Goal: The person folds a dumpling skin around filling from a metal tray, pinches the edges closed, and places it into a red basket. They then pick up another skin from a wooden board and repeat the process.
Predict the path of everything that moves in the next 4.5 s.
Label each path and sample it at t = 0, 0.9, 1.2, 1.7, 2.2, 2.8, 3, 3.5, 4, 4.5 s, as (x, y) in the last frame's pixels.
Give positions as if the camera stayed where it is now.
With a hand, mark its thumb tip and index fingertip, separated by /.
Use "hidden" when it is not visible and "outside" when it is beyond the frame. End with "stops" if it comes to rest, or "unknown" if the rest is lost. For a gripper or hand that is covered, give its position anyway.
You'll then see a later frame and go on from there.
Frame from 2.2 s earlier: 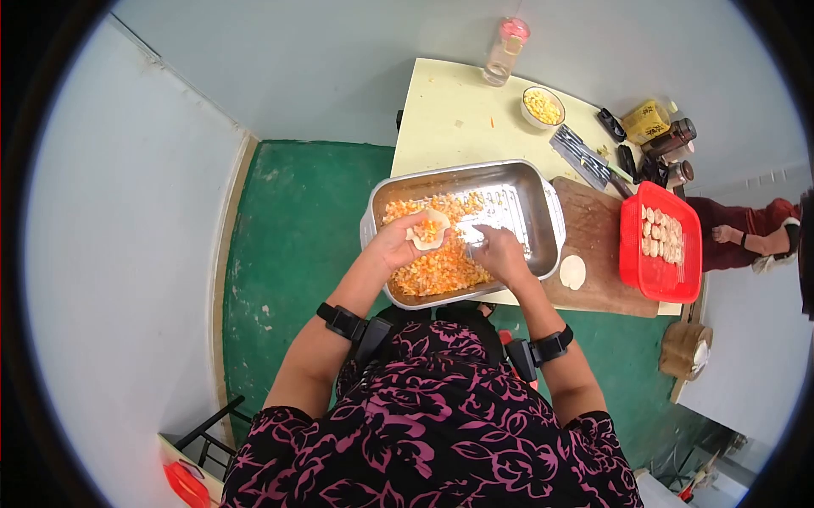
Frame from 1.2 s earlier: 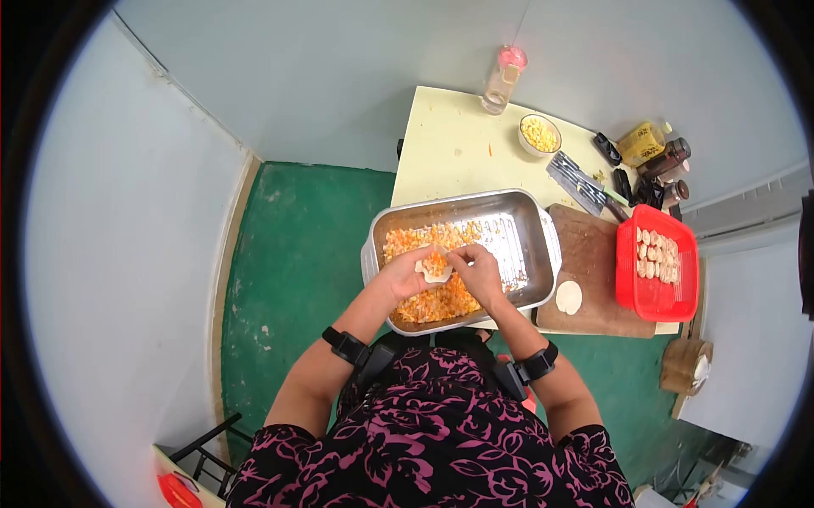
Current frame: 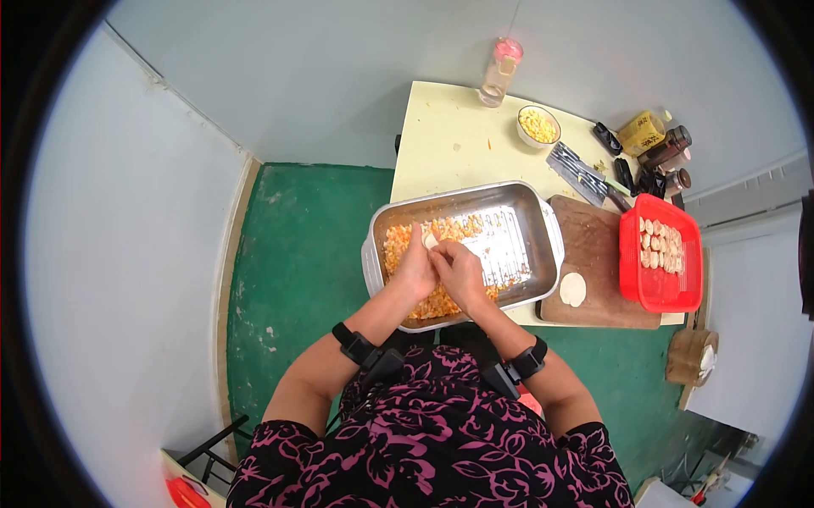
dumpling skin with filling: (430, 244) (429, 241) (440, 244) (440, 247) (440, 244) (447, 238) (452, 242) stops
left hand: (413, 225)/(444, 233) (411, 222)/(437, 223) (441, 247)/(447, 226) (445, 248)/(449, 233) (442, 240)/(443, 231) (436, 224)/(439, 221) (444, 233)/(448, 228) (449, 237)/(454, 233) (451, 239)/(460, 228) (458, 250)/(461, 236)
right hand: (434, 256)/(437, 256) (437, 242)/(440, 243) (452, 237)/(454, 238) (454, 241)/(451, 236) (481, 225)/(481, 212) (462, 253)/(467, 249) (465, 255)/(472, 250) (473, 255)/(476, 250) (473, 252)/(476, 252) (471, 264)/(474, 258)

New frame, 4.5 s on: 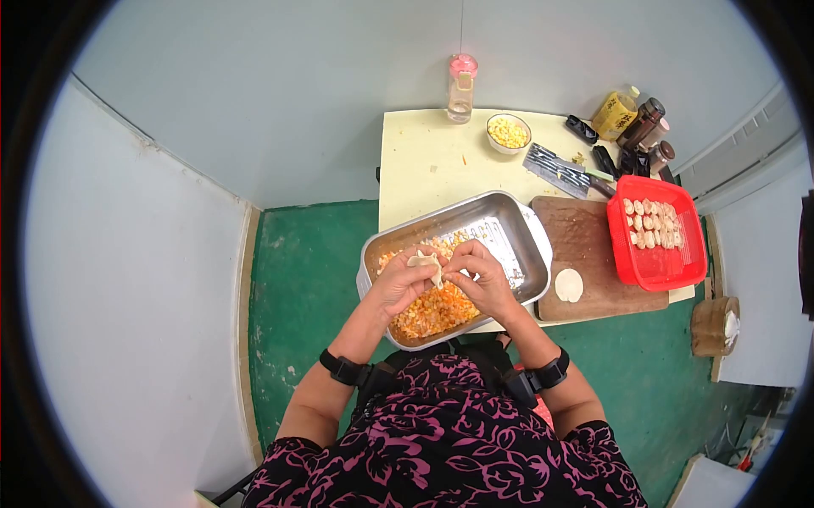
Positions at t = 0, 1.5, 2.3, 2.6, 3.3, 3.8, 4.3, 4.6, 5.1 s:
dumpling skin with filling: (426, 265) (432, 262) (433, 262) (435, 262) (437, 260) (440, 261) stops
left hand: (433, 267)/(434, 253) (439, 268)/(441, 254) (441, 269)/(448, 249) (442, 269)/(448, 250) (445, 265)/(453, 241) stops
right hand: (447, 278)/(448, 272) (450, 278)/(450, 267) (453, 273)/(452, 266) (455, 279)/(454, 269) (456, 276)/(447, 268) (459, 278)/(458, 270) (460, 274)/(455, 267) (463, 273)/(452, 263) (470, 278)/(470, 262)

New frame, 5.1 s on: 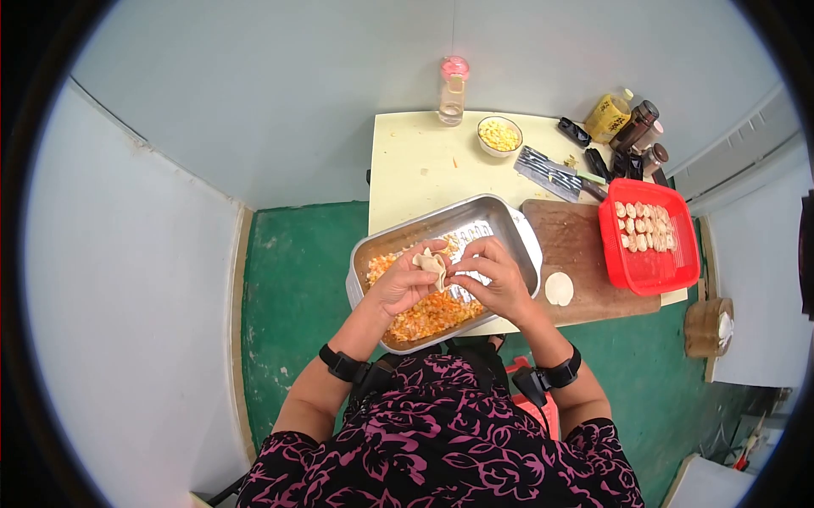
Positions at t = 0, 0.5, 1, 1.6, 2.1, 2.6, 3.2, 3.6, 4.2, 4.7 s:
left hand: (434, 274)/(445, 243) (440, 276)/(448, 246) (443, 280)/(454, 250) (443, 273)/(451, 244) (446, 272)/(451, 248) (450, 272)/(446, 247) (448, 280)/(444, 254) (453, 279)/(445, 256) (453, 281)/(450, 260) (455, 286)/(457, 261)
right hand: (456, 284)/(456, 269) (458, 291)/(438, 280) (461, 292)/(447, 288) (462, 288)/(450, 279) (458, 284)/(461, 277) (463, 272)/(469, 266) (461, 280)/(469, 262) (461, 276)/(473, 265) (462, 280)/(472, 269) (464, 287)/(470, 276)

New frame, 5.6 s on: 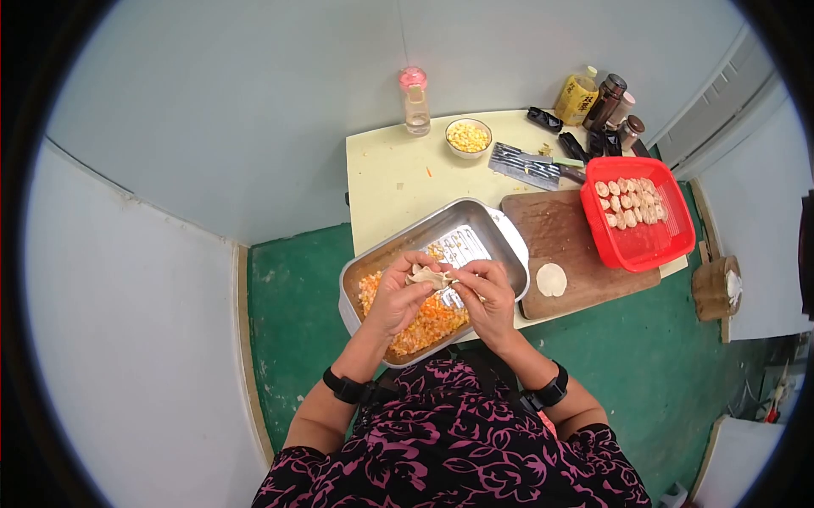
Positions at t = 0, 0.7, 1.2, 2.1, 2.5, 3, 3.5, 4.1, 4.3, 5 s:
left hand: (431, 286)/(429, 260) (435, 293)/(438, 266) (438, 293)/(441, 267) (435, 284)/(438, 259) (439, 289)/(440, 258) (436, 281)/(436, 252) (440, 290)/(444, 256) (441, 274)/(436, 248) stops
right hand: (454, 287)/(453, 273) (456, 298)/(452, 290) (455, 296)/(454, 290) (460, 288)/(462, 280) (456, 289)/(460, 280) (457, 293)/(459, 286) (455, 290)/(458, 284) (443, 285)/(451, 272) (441, 285)/(451, 272) (449, 276)/(458, 271)

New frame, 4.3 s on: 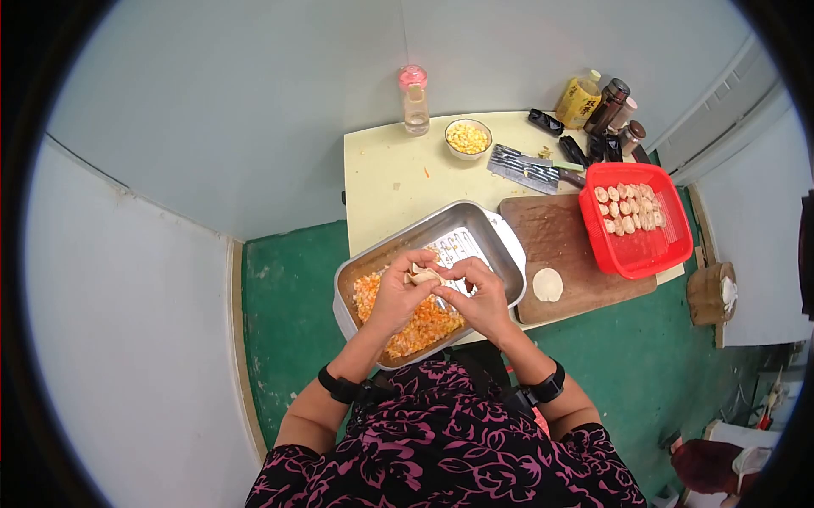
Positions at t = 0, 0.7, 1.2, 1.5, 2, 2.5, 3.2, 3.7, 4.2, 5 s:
dumpling skin with filling: (424, 276) (428, 274) (432, 271) (432, 270) (437, 275) (438, 280) (438, 284) (445, 282) (448, 280) (456, 285)
left hand: (435, 283)/(432, 256) (436, 286)/(437, 254) (430, 275)/(433, 260) (429, 273)/(431, 264) (434, 278)/(441, 265) (436, 284)/(441, 276) (440, 288)/(440, 274) (440, 286)/(436, 281) (447, 286)/(446, 279) (451, 285)/(451, 280)
right hand: (438, 291)/(448, 279) (446, 283)/(455, 279) (451, 277)/(457, 269) (454, 277)/(458, 269) (458, 280)/(461, 273) (457, 289)/(460, 281) (457, 292)/(454, 278) (463, 283)/(464, 277) (464, 281)/(462, 274) (467, 287)/(467, 279)

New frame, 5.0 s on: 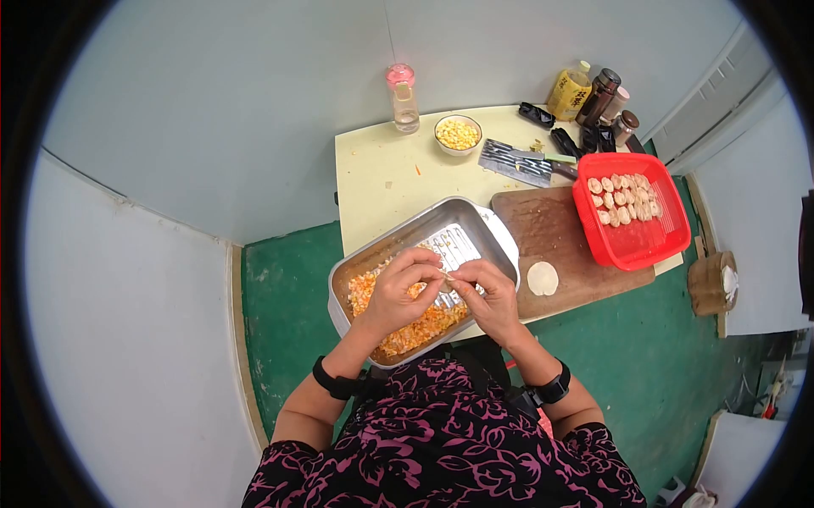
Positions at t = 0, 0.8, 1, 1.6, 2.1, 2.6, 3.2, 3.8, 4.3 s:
left hand: (438, 281)/(438, 276) (436, 278)/(435, 276) (437, 277)/(436, 274) (442, 280)/(443, 274) (440, 282)/(436, 251) (441, 287)/(444, 256) (438, 285)/(442, 258) (434, 279)/(432, 272) (434, 280)/(437, 272)

